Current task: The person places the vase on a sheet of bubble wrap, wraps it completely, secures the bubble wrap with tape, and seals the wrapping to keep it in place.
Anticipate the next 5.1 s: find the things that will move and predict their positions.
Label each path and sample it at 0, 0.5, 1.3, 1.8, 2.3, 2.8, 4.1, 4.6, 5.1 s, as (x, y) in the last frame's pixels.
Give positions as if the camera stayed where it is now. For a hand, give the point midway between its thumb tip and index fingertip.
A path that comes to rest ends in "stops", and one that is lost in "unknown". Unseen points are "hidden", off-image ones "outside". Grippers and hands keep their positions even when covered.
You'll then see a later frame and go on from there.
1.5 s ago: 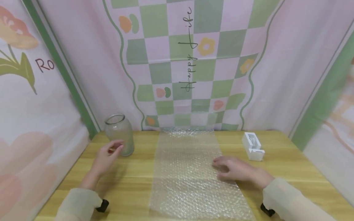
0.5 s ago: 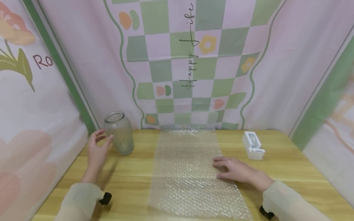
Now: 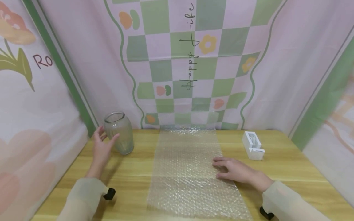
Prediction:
clear ribbed glass vase: (119, 133) (119, 132) (119, 132) (119, 132) (122, 130) (128, 130) (148, 139) (161, 147) (173, 159)
left hand: (117, 130) (123, 127) (124, 129) (124, 129) (127, 127) (133, 127) (155, 136) (169, 146) (179, 159)
right hand: (221, 170) (221, 170) (221, 170) (220, 171) (220, 170) (220, 170) (220, 169) (221, 164) (211, 163)

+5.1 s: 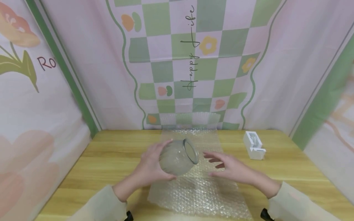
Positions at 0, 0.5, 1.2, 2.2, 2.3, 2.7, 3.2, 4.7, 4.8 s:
clear ribbed glass vase: (175, 158) (181, 168) (188, 171) (197, 178) (197, 179) (198, 181) stops
left hand: (181, 158) (193, 168) (199, 171) (190, 178) stops
right hand: (213, 162) (207, 164) (212, 167) (224, 172) (225, 173) (227, 176) (226, 178) (222, 193) (220, 197)

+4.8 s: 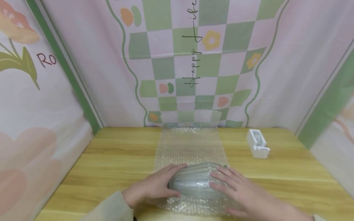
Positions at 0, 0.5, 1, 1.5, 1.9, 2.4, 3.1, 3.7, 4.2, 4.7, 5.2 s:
clear ribbed glass vase: (197, 180) (197, 180) (197, 180) (197, 180) (197, 179) (197, 179) (198, 178) (198, 176) (197, 174) stops
clear bubble wrap sheet: (192, 165) (192, 165) (192, 164) (192, 164) (192, 163) (191, 161) (191, 161) (192, 159) (192, 158) stops
left hand: (191, 179) (193, 185) (191, 190) (190, 193) (193, 194) (192, 188) (187, 194) (185, 190) (190, 177) (190, 177) (190, 174)
right hand: (222, 197) (223, 213) (234, 212) (232, 200) (231, 196) (231, 195) (231, 192) (230, 187) (225, 179) (222, 175) (222, 186)

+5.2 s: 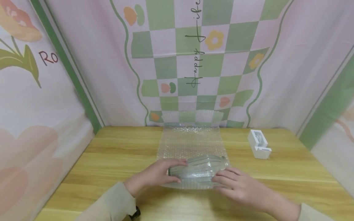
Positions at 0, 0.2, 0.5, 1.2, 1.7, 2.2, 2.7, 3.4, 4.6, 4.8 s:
clear ribbed glass vase: (199, 172) (199, 171) (199, 171) (198, 168) (197, 168) (197, 167) (197, 165) (197, 163) stops
right hand: (224, 186) (223, 186) (223, 182) (227, 175) (226, 175) (220, 173) (221, 171) (218, 167) (219, 167) (220, 168)

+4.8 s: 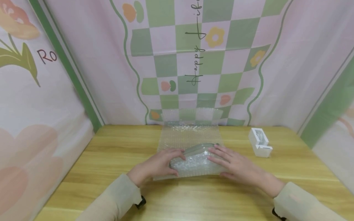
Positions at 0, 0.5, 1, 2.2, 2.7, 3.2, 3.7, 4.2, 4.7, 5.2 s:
right hand: (221, 166) (221, 165) (220, 163) (221, 163) (222, 165) (222, 166) (222, 166) (223, 159) (222, 162) (222, 164)

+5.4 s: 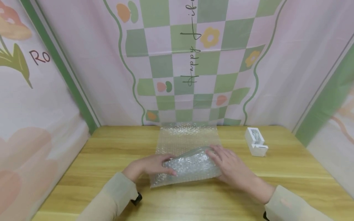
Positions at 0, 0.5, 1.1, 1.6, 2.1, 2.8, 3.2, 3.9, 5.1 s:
clear ribbed glass vase: (192, 165) (193, 164) (195, 163) (194, 162) (194, 162) (195, 160) (195, 159) stops
left hand: (183, 163) (184, 161) (186, 158) (185, 155) (186, 154) (187, 152) (187, 153) (190, 160) (188, 158)
right hand: (219, 164) (220, 163) (218, 162) (219, 157) (218, 164) (221, 161) (221, 160) (220, 158) (219, 156)

